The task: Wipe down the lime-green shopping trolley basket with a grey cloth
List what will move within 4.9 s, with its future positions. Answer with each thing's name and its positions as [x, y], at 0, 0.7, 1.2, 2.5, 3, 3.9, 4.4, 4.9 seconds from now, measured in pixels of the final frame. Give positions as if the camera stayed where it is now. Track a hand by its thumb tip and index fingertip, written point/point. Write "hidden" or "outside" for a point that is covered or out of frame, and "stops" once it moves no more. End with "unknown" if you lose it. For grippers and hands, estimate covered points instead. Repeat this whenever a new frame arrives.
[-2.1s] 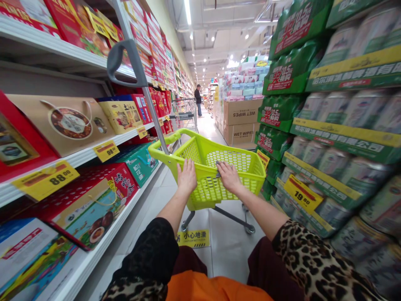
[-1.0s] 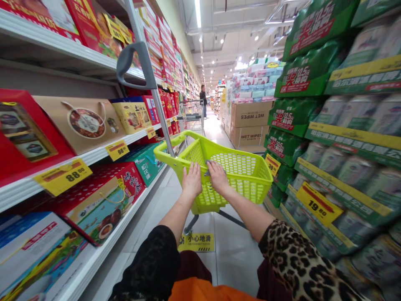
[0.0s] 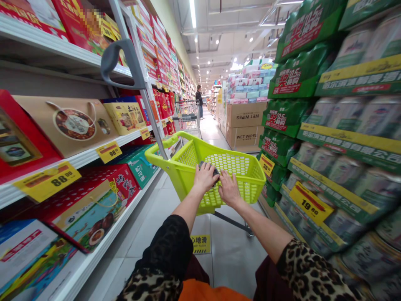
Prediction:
grey cloth: [209, 170] [189, 165] [182, 164] [211, 170] [193, 165] [200, 169] [209, 166] [209, 178]
left hand: [218, 176]/[215, 167] [191, 170]/[197, 165] [182, 168]/[188, 163] [210, 174]/[215, 170] [195, 167]/[198, 164] [201, 172]/[207, 168] [213, 174]/[215, 167] [199, 176]/[201, 169]
right hand: [221, 186]/[218, 175] [220, 187]/[218, 173] [223, 187]/[218, 174] [232, 190]/[228, 175] [236, 187]/[230, 172] [235, 189]/[230, 173] [213, 182]/[210, 165] [212, 176]/[208, 167]

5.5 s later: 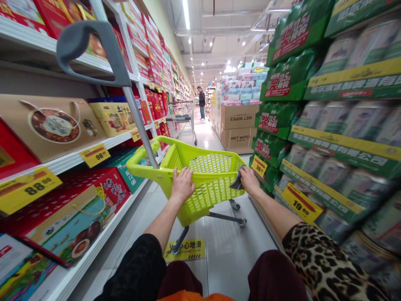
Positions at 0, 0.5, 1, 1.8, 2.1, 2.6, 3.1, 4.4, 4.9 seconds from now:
grey cloth: [238, 180] [231, 169] [238, 173] [238, 170] [230, 172] [214, 172] [184, 170] [169, 172] [156, 160]
left hand: [193, 181]/[194, 172] [192, 182]/[194, 172] [192, 182]/[194, 172] [192, 184]/[194, 172] [192, 185]/[194, 172] [160, 183]/[162, 166] [161, 182]/[162, 163] [163, 181]/[167, 166] [161, 184]/[168, 168]
right hand: [243, 175]/[238, 171] [235, 173]/[228, 169] [241, 173]/[237, 170] [236, 178]/[236, 166] [233, 174]/[227, 168] [219, 173]/[214, 169] [187, 173]/[182, 164] [174, 175]/[166, 165] [163, 162]/[154, 158]

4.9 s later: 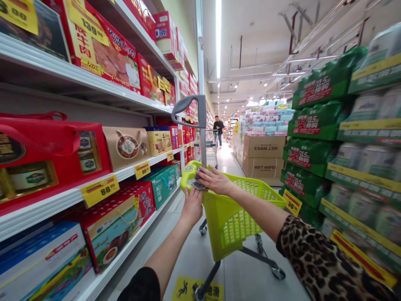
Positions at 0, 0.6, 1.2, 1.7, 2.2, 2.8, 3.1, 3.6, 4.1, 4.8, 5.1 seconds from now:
lime-green shopping trolley: [233, 207] [230, 210] [232, 204] [229, 201] [225, 200] [227, 199] [224, 199] [225, 197] stops
grey cloth: [199, 181] [198, 176] [196, 148] [195, 149] [192, 149] [190, 151] [192, 141] [191, 149] [196, 177] [196, 177] [194, 142]
left hand: [198, 203]/[204, 189] [198, 203]/[203, 188] [200, 204]/[202, 187] [204, 195]/[200, 177] [206, 189]/[197, 171] [204, 194]/[199, 175] [200, 196]/[195, 180] [201, 202]/[198, 185] [202, 203]/[198, 186] stops
right hand: [204, 183]/[197, 179] [201, 178]/[194, 170] [202, 155]/[193, 148] [201, 153]/[192, 146] [198, 154]/[188, 148] [196, 159]/[187, 153] [196, 151]/[188, 144] [196, 156]/[188, 150] [198, 178]/[191, 171] [198, 176]/[191, 170] [198, 149]/[191, 142]

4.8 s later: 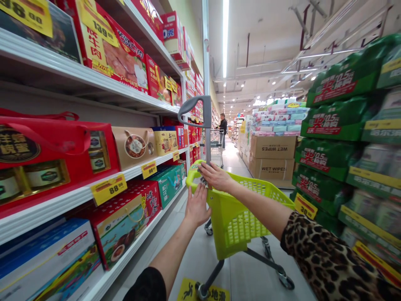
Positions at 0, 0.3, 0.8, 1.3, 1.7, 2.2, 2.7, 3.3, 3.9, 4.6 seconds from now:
lime-green shopping trolley: [237, 203] [238, 202] [240, 205] [237, 202] [239, 203] [242, 206] [243, 209] [243, 209] [241, 212] [238, 213]
grey cloth: [204, 178] [202, 141] [207, 180] [206, 177] [210, 186] [232, 195] [223, 194] [234, 197] [229, 197] [230, 206]
left hand: [212, 206]/[208, 188] [212, 207]/[209, 188] [212, 207]/[210, 188] [204, 203]/[202, 183] [205, 204]/[203, 185] [208, 204]/[204, 185] [209, 206]/[205, 184] [208, 208]/[206, 186] [208, 208]/[206, 186] [209, 245]/[208, 220]
right hand: [206, 178]/[198, 170] [206, 149]/[198, 142] [210, 179]/[201, 171] [209, 181]/[201, 173] [216, 193]/[209, 186] [234, 200]/[230, 192] [225, 196]/[220, 187] [237, 201]/[231, 190] [231, 203]/[226, 192] [220, 220]/[211, 218]

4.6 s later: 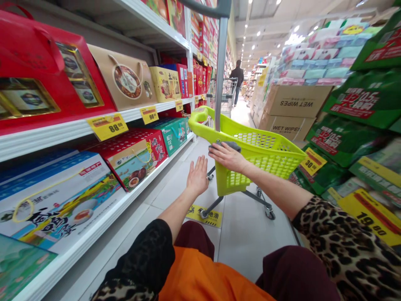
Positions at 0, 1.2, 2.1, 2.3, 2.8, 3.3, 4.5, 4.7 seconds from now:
grey cloth: [231, 147] [217, 146] [227, 146] [229, 158] [228, 140] [217, 137] [225, 155] [226, 154]
right hand: [219, 159]/[209, 157] [215, 154]/[205, 149] [214, 154]/[205, 149] [218, 165]/[209, 161] [213, 147]/[204, 141] [213, 149]/[204, 142] [217, 163]/[208, 158] [217, 160]/[207, 155]

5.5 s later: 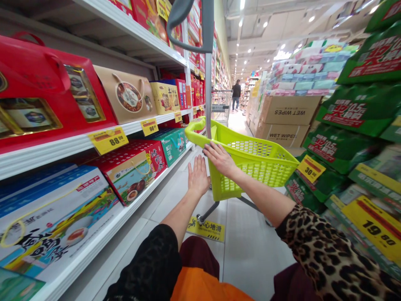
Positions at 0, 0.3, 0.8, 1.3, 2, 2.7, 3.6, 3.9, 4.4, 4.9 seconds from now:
lime-green shopping trolley: [237, 157] [237, 157] [237, 157] [237, 157] [237, 157] [237, 157] [245, 157] [253, 161] [258, 162] [252, 160]
grey cloth: [214, 147] [229, 153] [214, 142] [211, 156] [224, 163] [222, 164] [237, 145] [248, 145] [248, 146] [260, 137]
left hand: [208, 176]/[204, 159] [208, 176]/[203, 159] [209, 176]/[205, 157] [208, 178]/[203, 160] [207, 178]/[203, 161] [203, 169]/[198, 151] [213, 157]/[212, 137] [231, 165]/[233, 143] [236, 160]/[236, 134] [238, 159]/[238, 135]
right hand: [212, 159]/[203, 151] [216, 158]/[208, 151] [212, 152]/[204, 144] [214, 167]/[205, 162] [215, 171]/[206, 166] [214, 169]/[205, 164] [241, 152]/[234, 144] [251, 155]/[243, 145] [253, 160]/[246, 145] [268, 145]/[257, 132]

